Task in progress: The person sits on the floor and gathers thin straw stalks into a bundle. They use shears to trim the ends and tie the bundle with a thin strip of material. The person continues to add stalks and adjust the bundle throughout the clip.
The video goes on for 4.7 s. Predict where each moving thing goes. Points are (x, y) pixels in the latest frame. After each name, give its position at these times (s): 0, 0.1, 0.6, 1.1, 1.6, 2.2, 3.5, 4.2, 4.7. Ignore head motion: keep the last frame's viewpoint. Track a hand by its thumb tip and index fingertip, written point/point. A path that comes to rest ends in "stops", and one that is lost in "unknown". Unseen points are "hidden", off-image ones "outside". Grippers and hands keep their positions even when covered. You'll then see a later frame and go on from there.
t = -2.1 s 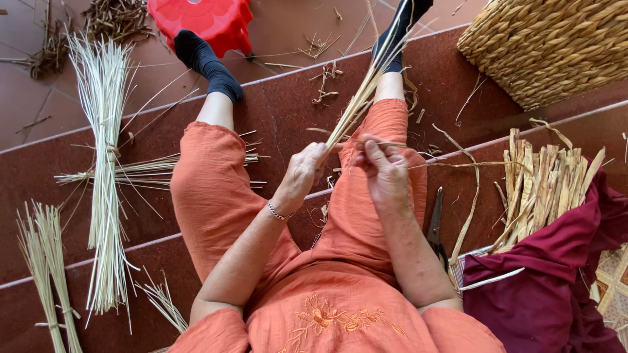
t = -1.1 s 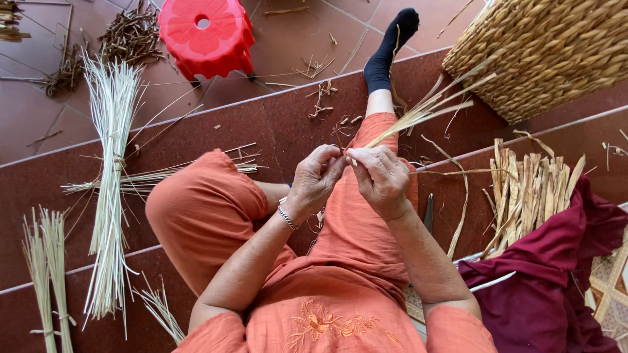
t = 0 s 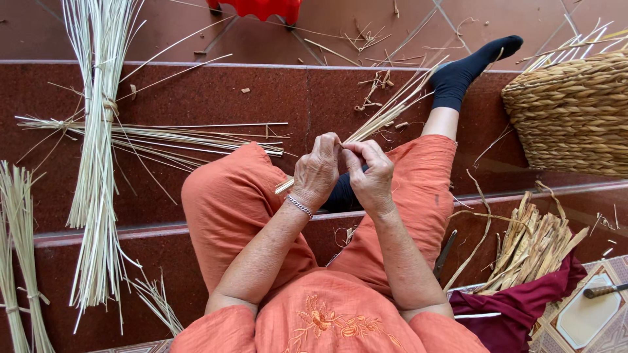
short straw bundle: (365, 130) (360, 129) (381, 129) (379, 136) (378, 136) (347, 135) outside outside outside
thin brown tying strip: (341, 144) (338, 144) (344, 148) (348, 165) (371, 155) (351, 155) hidden outside outside
left hand: (338, 147)/(334, 142) (333, 148)/(331, 142) (342, 156)/(340, 148) (334, 149)/(331, 151) (353, 155)/(360, 155) (344, 155)/(339, 162) (46, 227)/(48, 223) (44, 285)/outside (9, 299)/outside
right hand: (346, 153)/(346, 148) (342, 150)/(341, 150) (350, 153)/(348, 151) (359, 175)/(370, 168) (375, 160)/(369, 151) (361, 135)/(358, 147) (335, 115)/(329, 120) (325, 122)/(320, 130) (315, 128)/(313, 131)

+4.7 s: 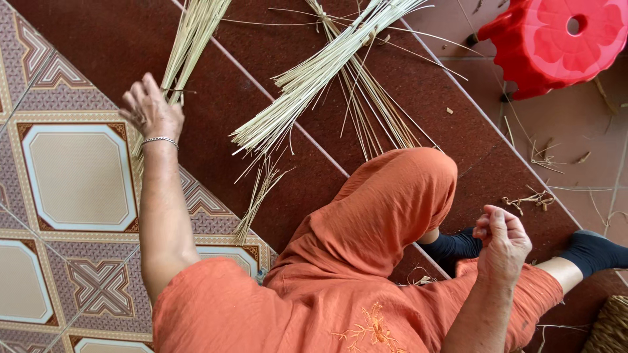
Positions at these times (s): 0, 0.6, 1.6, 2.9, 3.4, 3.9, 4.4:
short straw bundle: (184, 64) (213, 77) stops
long straw bundle: hidden (330, 59) (489, 151) (563, 323) (588, 335) (586, 331) (579, 311)
thin brown tying strip: (177, 91) (169, 102) stops
left hand: (176, 101)/(148, 67) (339, 45)/(339, 48) (384, 156)/(387, 147) (538, 319)/(526, 318) (555, 319)/(556, 312) (543, 316)/(540, 307) (548, 312)/(542, 304)
right hand: (498, 210)/(490, 208) (496, 224)/(487, 220) (520, 178)/(516, 152) outside/(623, 346) outside outside outside/(614, 351)

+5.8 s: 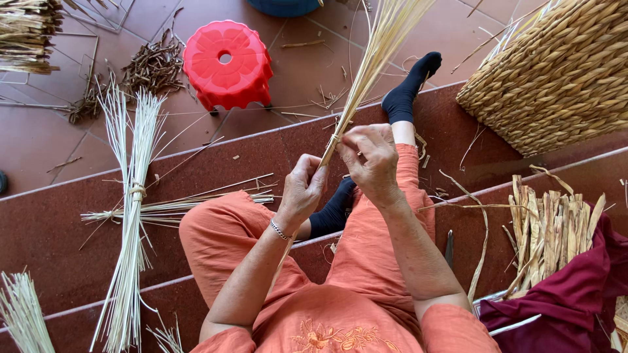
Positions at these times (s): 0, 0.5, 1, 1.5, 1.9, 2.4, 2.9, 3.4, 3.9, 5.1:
long straw bundle: (336, 139) (331, 140) (312, 120) (304, 89) (247, 58) (298, 90) (302, 100) (284, 107) (186, 124) (257, 156)
left hand: (326, 166)/(324, 167) (317, 164)/(313, 164) (310, 134)/(313, 137) (299, 92)/(306, 88) (236, 23)/(238, 8) (312, 87)/(312, 77) (321, 111)/(317, 95) (304, 125)/(303, 125) (223, 130)/(224, 133) (258, 164)/(269, 163)
right hand: (338, 144)/(345, 136) (369, 173)/(364, 177) (329, 176)/(329, 162) (319, 156)/(316, 162) (296, 144)/(297, 145) (291, 154)/(291, 154) (287, 155)/(288, 144) (290, 166)/(291, 149) (334, 127)/(327, 130) (298, 128)/(291, 129)

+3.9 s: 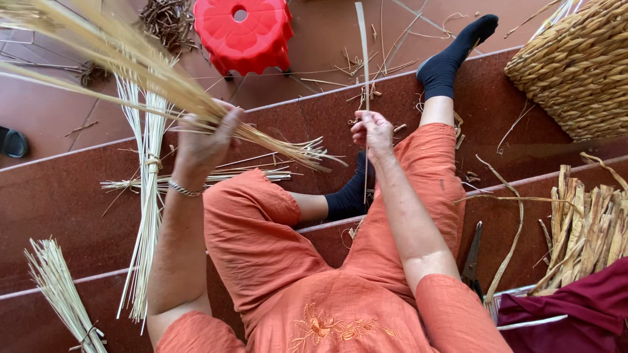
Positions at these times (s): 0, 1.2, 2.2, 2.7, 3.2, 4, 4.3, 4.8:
long straw bundle: (196, 103) (275, 136) (313, 149) (312, 173) (283, 165) (194, 144) (211, 143) (239, 148)
few loose straw stalks: (367, 98) hidden hidden (353, 164) (375, 142) (467, 107) (409, 121) (371, 132)
left hand: (238, 110)/(239, 113) (276, 147)/(289, 145) (280, 176)/(281, 168) (290, 193)/(290, 188) (269, 181)/(267, 179) (187, 163)/(189, 165) (207, 162)/(211, 160) (231, 166)/(237, 162)
right hand: (362, 104)/(354, 106) (322, 106)/(314, 107) (393, 95)/(380, 95) (339, 161)/(333, 162) (350, 167)/(344, 165) (451, 141)/(449, 136) (394, 165)/(391, 165) (366, 191)/(372, 182)

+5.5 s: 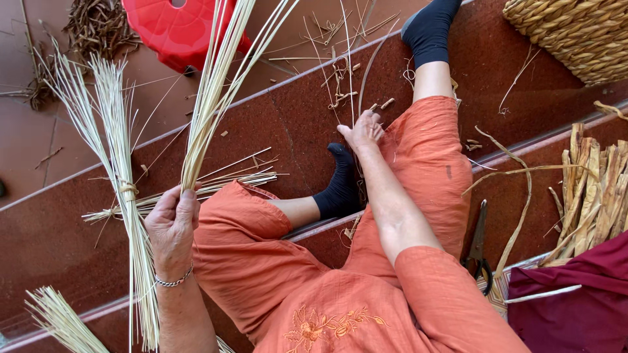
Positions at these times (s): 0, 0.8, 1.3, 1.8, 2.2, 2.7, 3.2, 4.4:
long straw bundle: (193, 162) (149, 222) (216, 223) (227, 219) (215, 226) (209, 239) (244, 193) (384, 118)
few loose straw stalks: (353, 93) (475, 113) (516, 146) (522, 133) (528, 139) (526, 134) (529, 140) hidden
left hand: (190, 193)/(197, 184) (149, 255)/(149, 248) (210, 245)/(201, 234) (220, 242)/(211, 230) (210, 247)/(200, 236) (210, 251)/(202, 240) (234, 209)/(230, 194) (368, 138)/(370, 104)
right hand: (335, 121)/(366, 108) (457, 128)/(457, 128) (502, 182)/(497, 182) (499, 176)/(492, 176) (492, 176)/(486, 175) (477, 194)/(475, 193) (482, 184)/(483, 185) (388, 107)/(374, 114)

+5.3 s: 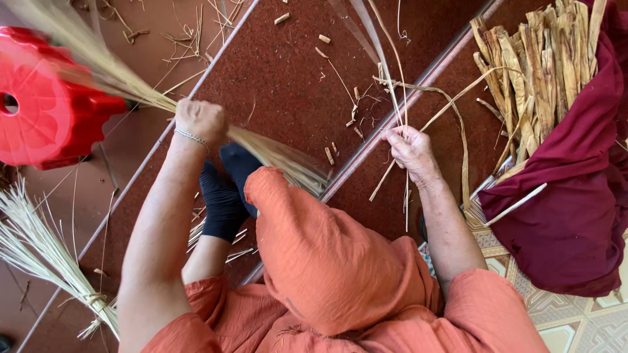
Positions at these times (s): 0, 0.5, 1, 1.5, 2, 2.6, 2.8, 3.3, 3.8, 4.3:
long straw bundle: (182, 110) (216, 113) (201, 94) (294, 104) (166, 106) (209, 146) (235, 149) (181, 184) (91, 237) (60, 347)
few loose straw stalks: (394, 113) (399, 110) (400, 107) (448, 89) (457, 78) (462, 75) (464, 71) (463, 69) (458, 44) (549, 101)
left hand: (223, 123)/(219, 127) (234, 109)/(231, 107) (206, 77)/(204, 86) (318, 89)/(326, 83) (172, 98)/(170, 98) (216, 146)/(219, 141) (259, 138)/(253, 143) (217, 166)/(221, 168) (118, 194)/(122, 193) (66, 319)/(80, 302)
right hand: (388, 133)/(387, 138) (384, 138)/(383, 140) (388, 134)/(384, 135) (421, 112)/(436, 98) (422, 114)/(435, 102) (426, 107)/(440, 94) (428, 103)/(443, 92) (427, 99)/(441, 87) (433, 77)/(440, 72) (489, 147)/(459, 138)

